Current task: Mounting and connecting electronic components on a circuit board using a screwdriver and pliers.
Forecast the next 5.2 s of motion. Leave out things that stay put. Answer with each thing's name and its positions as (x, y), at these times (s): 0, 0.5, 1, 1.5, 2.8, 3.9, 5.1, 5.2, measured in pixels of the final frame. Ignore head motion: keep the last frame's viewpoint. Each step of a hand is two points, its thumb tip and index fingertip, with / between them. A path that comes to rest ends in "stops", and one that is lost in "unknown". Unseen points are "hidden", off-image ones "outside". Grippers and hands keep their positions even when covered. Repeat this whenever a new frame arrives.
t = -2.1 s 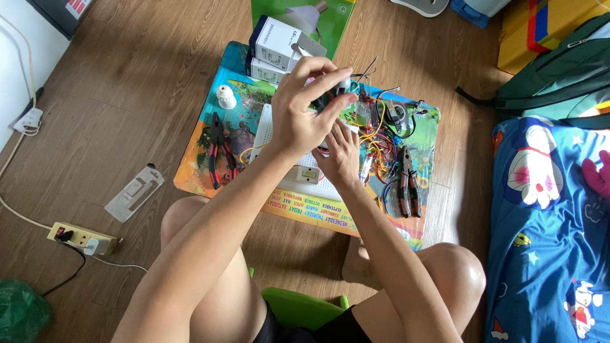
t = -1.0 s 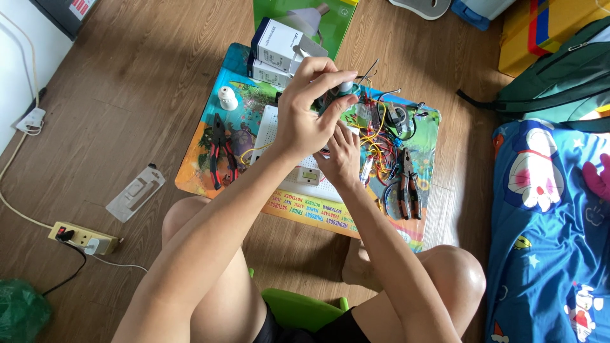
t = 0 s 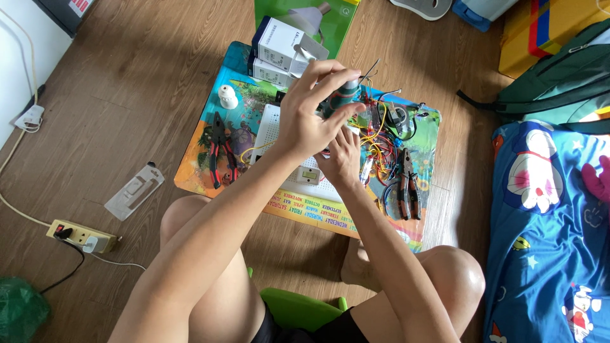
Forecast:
left hand: (366, 104)/(356, 73) (361, 99)/(362, 83) (366, 106)/(362, 77) (358, 96)/(352, 66) (349, 90)/(352, 64) (352, 100)/(349, 55) (352, 101)/(362, 73) (351, 101)/(360, 74)

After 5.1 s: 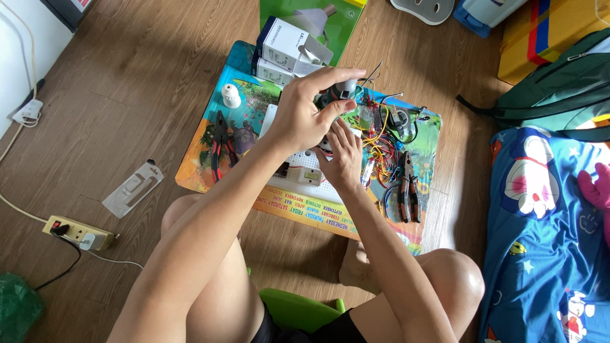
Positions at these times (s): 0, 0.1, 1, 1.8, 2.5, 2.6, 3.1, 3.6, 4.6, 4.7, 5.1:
green and grey screwdriver: (335, 95) (334, 95) (339, 97) (339, 97) (338, 107) (339, 107) (342, 94) (318, 97) (291, 126) (289, 126) (272, 126)
left hand: (354, 100)/(365, 73) (353, 101)/(364, 74) (364, 101)/(351, 70) (361, 106)/(356, 61) (340, 115)/(369, 80) (344, 116)/(370, 78) (346, 98)/(362, 60) (318, 78)/(302, 26) (322, 126)/(306, 123) (317, 127)/(306, 118) (301, 119)/(294, 104)
right hand: (313, 143)/(324, 130) (313, 143)/(324, 127) (318, 142)/(327, 126) (315, 143)/(325, 128) (324, 147)/(327, 130) (324, 147)/(328, 131) (320, 144)/(326, 125) (320, 150)/(328, 121) (380, 180)/(378, 173) (381, 181)/(379, 175) (402, 176)/(404, 161)

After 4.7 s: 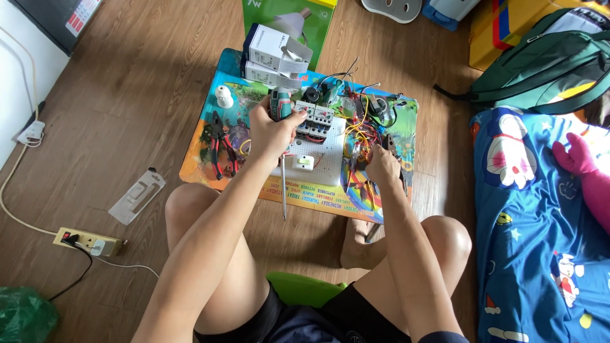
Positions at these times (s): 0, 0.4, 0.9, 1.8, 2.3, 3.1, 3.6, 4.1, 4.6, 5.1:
green and grey screwdriver: (280, 114) (266, 115) (303, 127) (320, 141) (318, 145) (321, 144) (313, 139) (305, 137) (285, 111) (295, 117)
red and black pliers: (219, 144) (219, 144) (219, 144) (219, 144) (219, 144) (219, 144) (219, 144) (219, 144) (259, 142) (303, 140)
short red wire: hidden hidden (331, 141) (343, 167) (338, 176) (344, 154) (329, 167) (323, 159) (316, 131) (323, 137)
left hand: (304, 113)/(294, 107) (289, 106)/(283, 95) (331, 130)/(323, 119) (346, 158)/(346, 148) (346, 161)/(345, 153) (343, 156)/(347, 139) (331, 149)/(337, 133) (325, 140)/(325, 125) (311, 109)/(303, 98) (314, 116)/(310, 102)
right hand: (370, 166)/(368, 161) (386, 156)/(387, 143) (342, 149)/(343, 126) (358, 147)/(352, 142) (349, 154)/(344, 152) (352, 152)/(349, 161) (360, 148)/(356, 144) (352, 156)/(347, 157) (287, 157)/(287, 149) (290, 156)/(288, 159)

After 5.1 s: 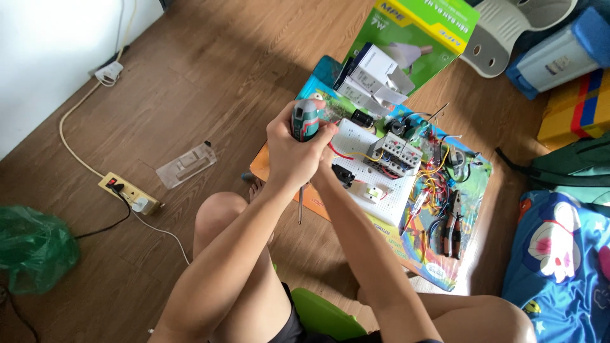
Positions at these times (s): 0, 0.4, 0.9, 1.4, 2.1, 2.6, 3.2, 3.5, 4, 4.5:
green and grey screwdriver: (304, 126) (289, 140) (281, 152) (285, 154) (289, 155) (290, 156) (291, 156) (294, 157) (291, 157) (288, 156)
red and black pliers: (331, 153) (358, 154) (418, 149) (383, 167) (374, 169) (374, 170) (372, 172) (364, 174) (367, 178) (372, 174)
short red wire: (335, 152) (316, 165) (302, 179) (299, 189) (303, 192) (304, 193) (304, 194) (302, 197) (299, 194) (298, 193)
left hand: (327, 127)/(323, 109) (313, 146)/(308, 127) (305, 160)/(304, 138) (310, 170)/(314, 152) (315, 175)/(320, 154) (317, 174)/(320, 155) (316, 175)/(318, 155) (312, 170)/(317, 141) (300, 169)/(312, 138) (308, 178)/(316, 152)
right hand: (298, 157)/(296, 159) (353, 165)/(347, 162) (399, 189)/(386, 157) (407, 175)/(399, 158) (404, 173)/(400, 161) (403, 177)/(400, 169) (400, 179)/(399, 175) (396, 184)/(390, 180) (383, 195)/(372, 191) (402, 174)/(393, 165)

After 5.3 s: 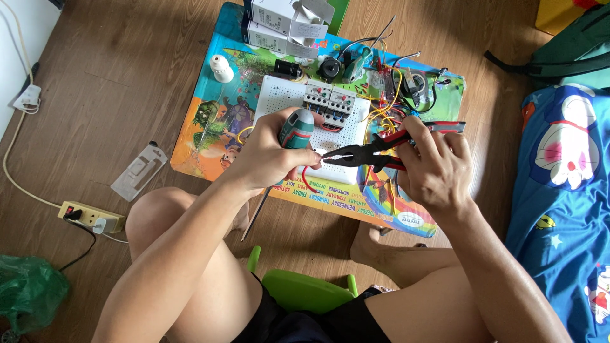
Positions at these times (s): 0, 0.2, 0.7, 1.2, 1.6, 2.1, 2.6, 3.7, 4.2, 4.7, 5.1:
green and grey screwdriver: (295, 134) (294, 135) (294, 134) (304, 147) (294, 133) (293, 136) (296, 136) (287, 121) (303, 131) (313, 142) (276, 121)
red and black pliers: (383, 151) (383, 152) (381, 152) (373, 155) (384, 139) (390, 146) (385, 150) (368, 154) (372, 146) (380, 141) (405, 126)
short red wire: (304, 175) (303, 176) (302, 175) (311, 170) (309, 177) (302, 175) (305, 178) (314, 152) (333, 158) (339, 130) (304, 98)
left hand: (316, 160)/(324, 128) (315, 159)/(323, 127) (316, 159)/(322, 127) (309, 155)/(329, 108) (313, 148)/(318, 106) (314, 159)/(320, 123) (316, 155)/(322, 120) (317, 129)/(303, 85) (338, 136)/(322, 96) (348, 148)/(341, 131) (319, 120)/(303, 111)
right hand: (410, 155)/(408, 152) (411, 154)/(408, 155) (407, 154)/(407, 154) (398, 172)/(388, 173) (411, 156)/(403, 147) (422, 155)/(415, 144) (417, 155)/(409, 147) (354, 181)/(344, 171) (344, 166)/(341, 163) (352, 155)/(347, 158) (412, 135)/(414, 132)

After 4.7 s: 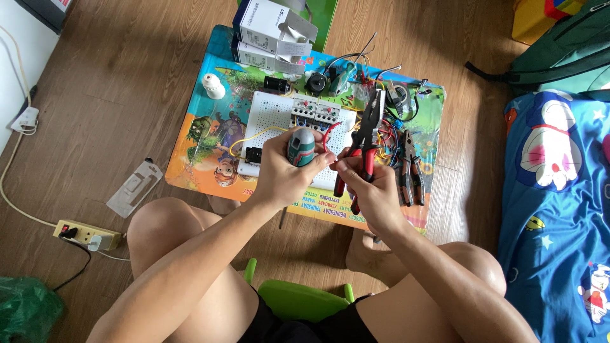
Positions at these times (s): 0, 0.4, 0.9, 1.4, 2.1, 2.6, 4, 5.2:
green and grey screwdriver: (300, 152) (265, 133) (267, 135) (270, 136) (269, 136) (271, 138) (274, 139) (277, 141)
red and black pliers: (363, 148) (387, 133) (378, 141) (376, 145) (369, 147) (372, 152) (376, 147) (371, 151)
short red wire: (325, 139) (290, 110) (293, 117) (295, 119) (294, 118) (301, 123) stops
left hand: (334, 155)/(326, 140) (304, 130)/(290, 122) (307, 138)/(293, 127) (309, 138)/(296, 127) (309, 137)/(295, 125) (309, 139)/(299, 130) (310, 145)/(301, 139) (314, 148)/(303, 141)
right hand: (338, 162)/(334, 165) (394, 141)/(396, 139) (394, 141)/(396, 139) (393, 143)/(392, 144) (375, 145)/(386, 152) (378, 150)/(394, 159) (384, 149)/(394, 151) (384, 155)/(393, 157)

